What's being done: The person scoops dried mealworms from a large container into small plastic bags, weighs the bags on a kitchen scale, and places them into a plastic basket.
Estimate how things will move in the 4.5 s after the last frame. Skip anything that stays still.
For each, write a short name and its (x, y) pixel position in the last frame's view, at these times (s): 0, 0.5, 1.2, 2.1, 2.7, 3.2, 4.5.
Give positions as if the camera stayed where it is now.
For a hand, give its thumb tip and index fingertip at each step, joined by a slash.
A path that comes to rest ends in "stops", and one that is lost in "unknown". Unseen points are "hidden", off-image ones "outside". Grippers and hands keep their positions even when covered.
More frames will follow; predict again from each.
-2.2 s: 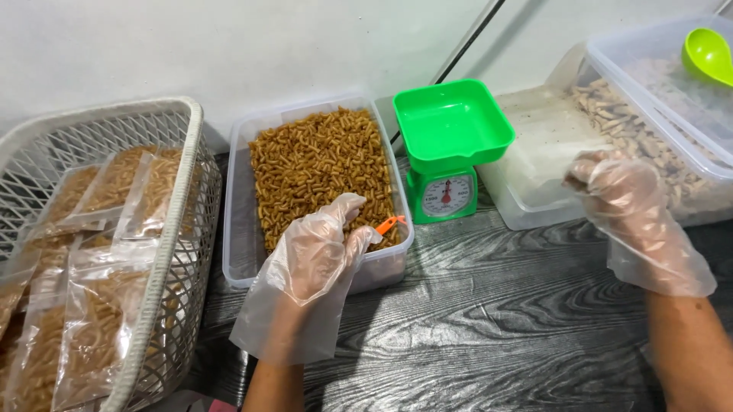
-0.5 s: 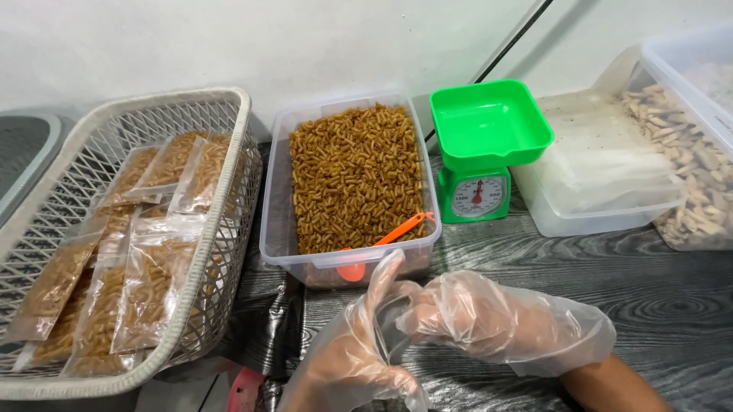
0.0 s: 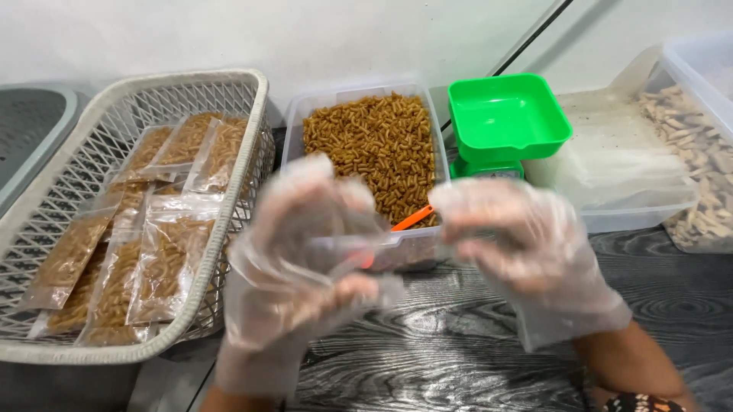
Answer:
orange plastic scoop: (397, 229) (390, 234) (395, 233) (408, 224) (400, 142) (335, 136) (407, 217)
small clear zip bag: (338, 229) (345, 179) (352, 179) (336, 179) (328, 177) (326, 177) (333, 171)
left hand: (379, 289)/(338, 174) (372, 204)/(344, 138) (370, 203)/(344, 138) (360, 220)/(330, 142) (350, 203)/(318, 138) (354, 196)/(305, 131) (364, 201)/(319, 137)
right hand: (450, 257)/(435, 223) (409, 233)/(393, 221) (408, 224)/(395, 217) (428, 199)/(430, 198) (437, 117)/(440, 135) (386, 134)/(376, 111) (429, 177)/(428, 184)

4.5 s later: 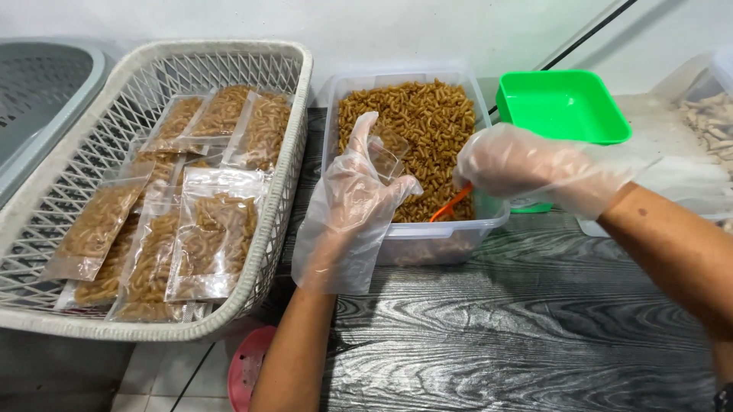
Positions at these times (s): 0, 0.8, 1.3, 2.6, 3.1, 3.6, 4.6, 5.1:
orange plastic scoop: (447, 208) (419, 122) (419, 144) (464, 200) (450, 99) (411, 116) (431, 192) (437, 215)
left hand: (420, 187)/(375, 117) (413, 187)/(367, 112) (410, 182)/(366, 112) (414, 187)/(374, 119) (424, 181)/(368, 115) (420, 178)/(358, 115) (408, 177)/(362, 112) (415, 187)/(365, 110)
right hand: (475, 168)/(471, 176) (471, 96)/(500, 121) (460, 122)/(453, 143) (490, 158)/(469, 163) (512, 58)/(504, 87) (466, 99)/(479, 127) (430, 166)/(396, 178) (472, 168)/(458, 166)

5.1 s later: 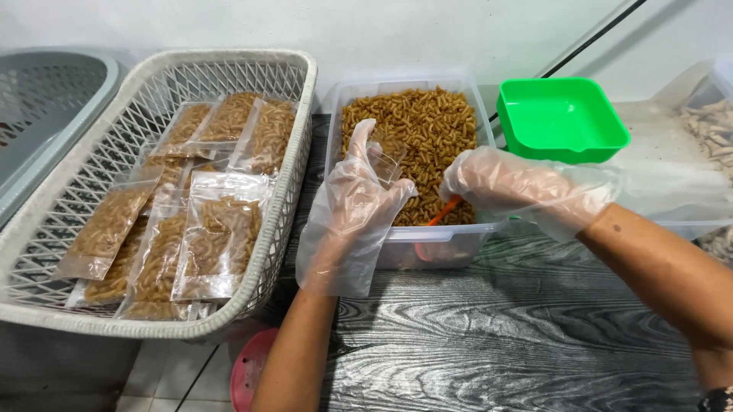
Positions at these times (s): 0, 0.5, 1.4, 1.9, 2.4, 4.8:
orange plastic scoop: (438, 219) (462, 215) (441, 117) (415, 121) (432, 135) (444, 118)
left hand: (415, 190)/(366, 116) (412, 189)/(370, 122) (379, 178)/(376, 123) (360, 158)/(377, 118) (413, 187)/(372, 124) (418, 184)/(372, 122)
right hand: (472, 172)/(458, 171) (475, 179)/(468, 177) (500, 73)/(488, 94) (458, 93)/(482, 142) (484, 102)/(517, 100) (485, 94)/(501, 120)

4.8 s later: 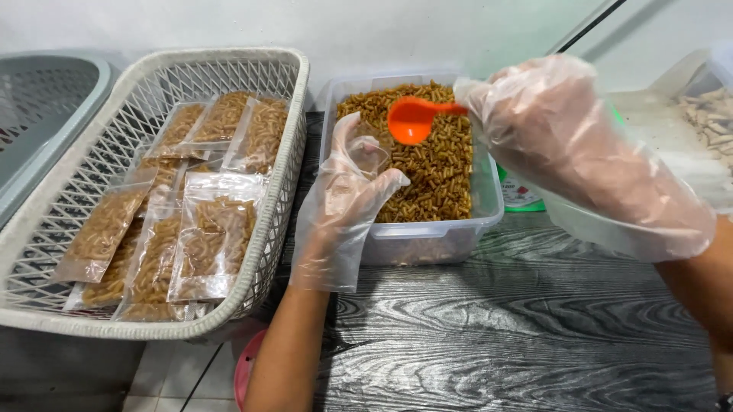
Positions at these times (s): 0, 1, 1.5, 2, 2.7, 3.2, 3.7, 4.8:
orange plastic scoop: (431, 111) (453, 210) (458, 127) (404, 110) (413, 237) (440, 241) stops
small clear zip bag: (371, 151) (376, 152) (381, 163) (379, 159) (364, 156) (408, 174) (513, 174) (524, 221)
left hand: (405, 177)/(360, 116) (400, 181)/(355, 111) (390, 177)/(366, 118) (400, 182)/(364, 112) (293, 98)/(343, 61) (432, 177)/(335, 73) (568, 225)/(462, 94) (588, 199)/(564, 162)
right hand: (470, 85)/(488, 111) (479, 167)/(470, 182) (503, 78)/(500, 100) (455, 116)/(453, 109) (446, 191)/(446, 194) (425, 247)/(446, 180) (495, 240)/(439, 195) (514, 212)/(496, 195)

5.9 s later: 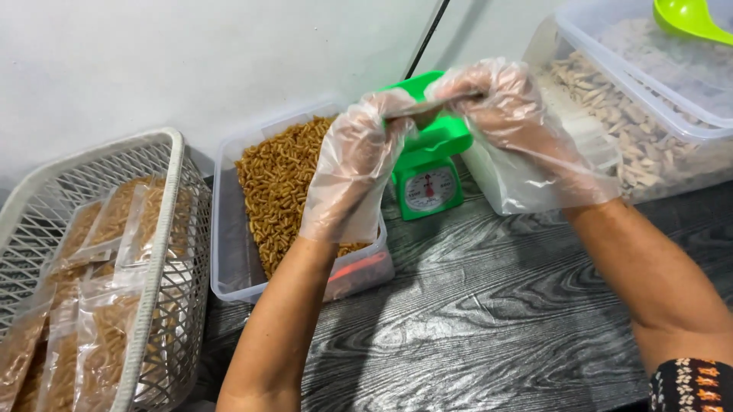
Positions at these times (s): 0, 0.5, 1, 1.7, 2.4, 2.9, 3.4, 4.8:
small clear zip bag: (421, 114) (422, 131) (421, 129) (405, 147) (397, 351) (405, 358) (406, 363) (404, 365)
left hand: (403, 116)/(410, 109) (418, 172)/(413, 151) (411, 160)/(417, 140) (419, 171)/(403, 113) (392, 327)/(387, 303) (385, 312)/(387, 315) (375, 320)/(381, 329) (379, 320)/(381, 325)
right hand: (439, 102)/(435, 98) (449, 148)/(447, 137) (477, 124)/(474, 121) (422, 58)/(424, 69) (398, 301)/(415, 304) (411, 315)/(419, 316) (419, 314)/(424, 320) (403, 314)/(416, 323)

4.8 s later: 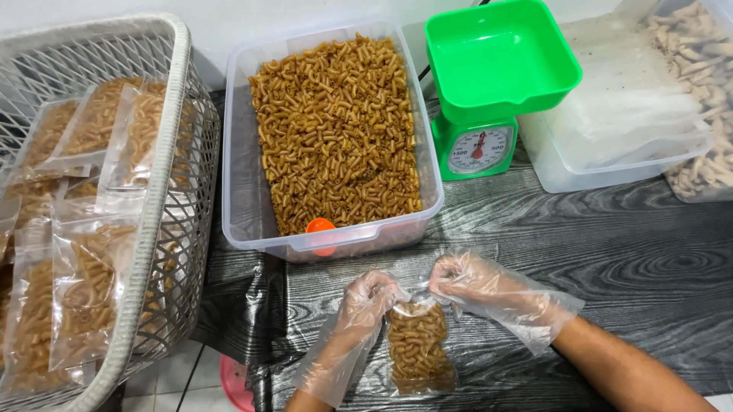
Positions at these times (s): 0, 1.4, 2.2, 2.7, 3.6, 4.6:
left hand: (396, 287)/(396, 291) (404, 295)/(407, 300) (411, 299)/(405, 301) (414, 298)/(413, 299) (408, 295)/(409, 297) (406, 293)/(404, 298)
right hand: (429, 286)/(438, 297) (435, 296)/(438, 306) (433, 295)/(439, 307) (429, 297)/(430, 308) stops

